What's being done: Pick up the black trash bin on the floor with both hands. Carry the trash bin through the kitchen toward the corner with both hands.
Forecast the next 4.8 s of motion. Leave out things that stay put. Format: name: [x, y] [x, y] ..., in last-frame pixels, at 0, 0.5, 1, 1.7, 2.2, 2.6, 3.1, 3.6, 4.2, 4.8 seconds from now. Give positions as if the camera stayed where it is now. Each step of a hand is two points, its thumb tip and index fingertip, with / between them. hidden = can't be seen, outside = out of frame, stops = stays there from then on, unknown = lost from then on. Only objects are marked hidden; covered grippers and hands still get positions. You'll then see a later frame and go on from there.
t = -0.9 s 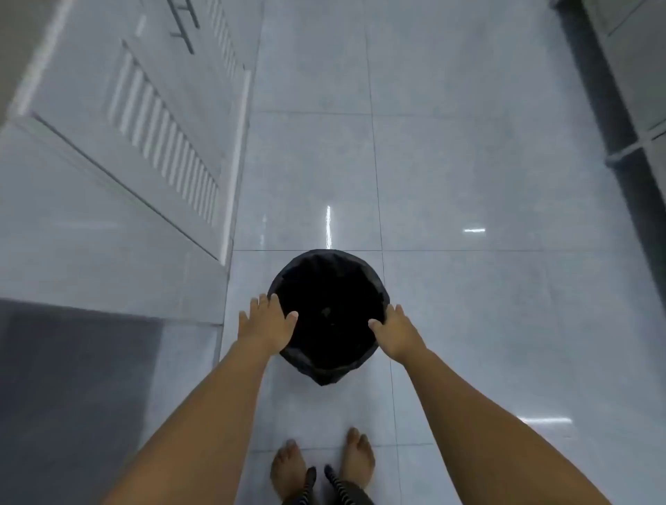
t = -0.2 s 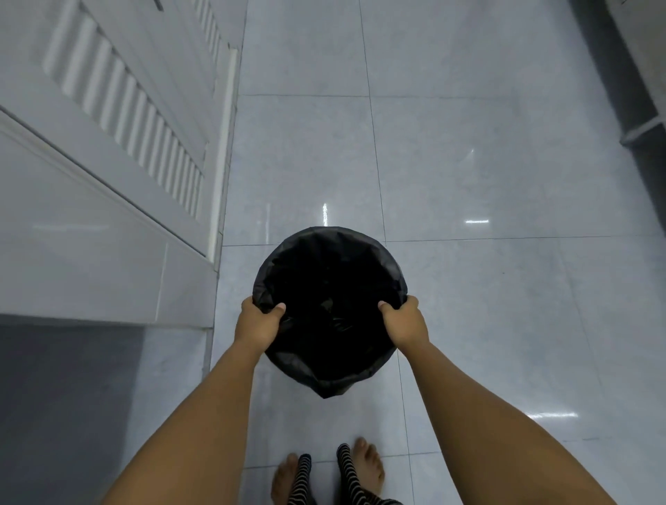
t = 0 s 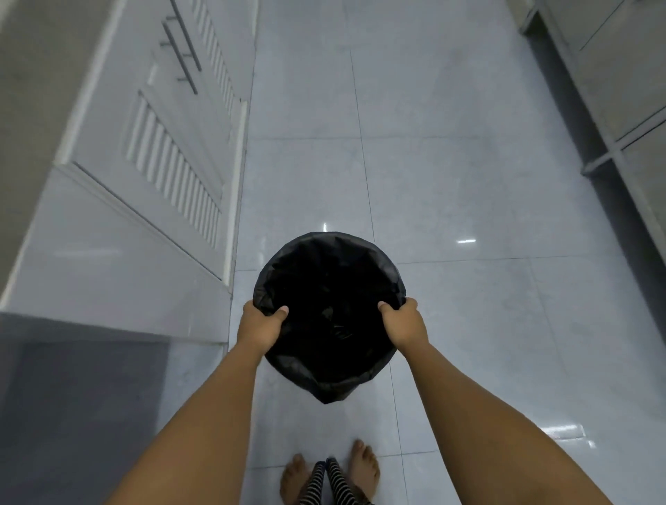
black trash bin with bag liner: [330, 312] [334, 233] [349, 129] outside outside outside outside outside outside outside
left hand: [287, 306]/[266, 303] [254, 204]/[237, 213] [293, 75]/[253, 103] outside outside outside outside outside outside outside
right hand: [383, 302]/[399, 303] [431, 214]/[453, 221] [441, 84]/[468, 127] outside outside outside outside outside outside outside

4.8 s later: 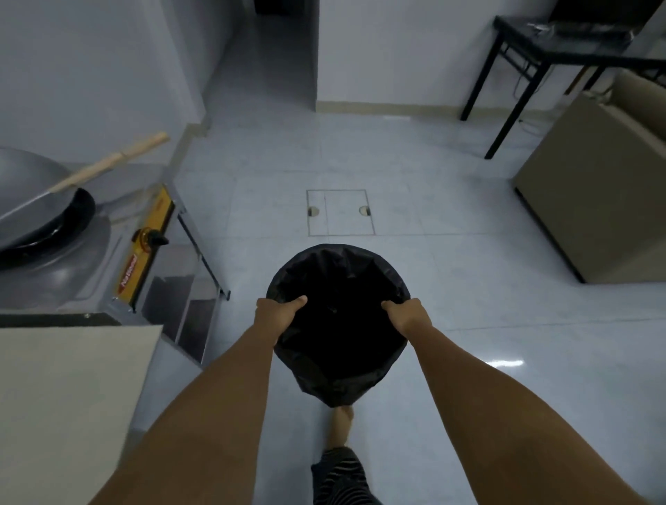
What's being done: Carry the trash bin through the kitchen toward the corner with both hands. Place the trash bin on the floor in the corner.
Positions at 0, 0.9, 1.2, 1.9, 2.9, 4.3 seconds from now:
black trash bin with bag liner: [338, 321] [296, 167] [263, 148] [232, 158] [216, 215] [188, 219]
left hand: [309, 292]/[270, 300] [271, 150]/[249, 174] [237, 136]/[219, 164] [211, 162]/[211, 187] [208, 225]/[212, 241] [198, 224]/[185, 241]
right hand: [382, 300]/[405, 305] [319, 146]/[335, 152] [280, 125]/[296, 129] [236, 136]/[243, 137] [217, 198]/[217, 197] [201, 212]/[196, 200]

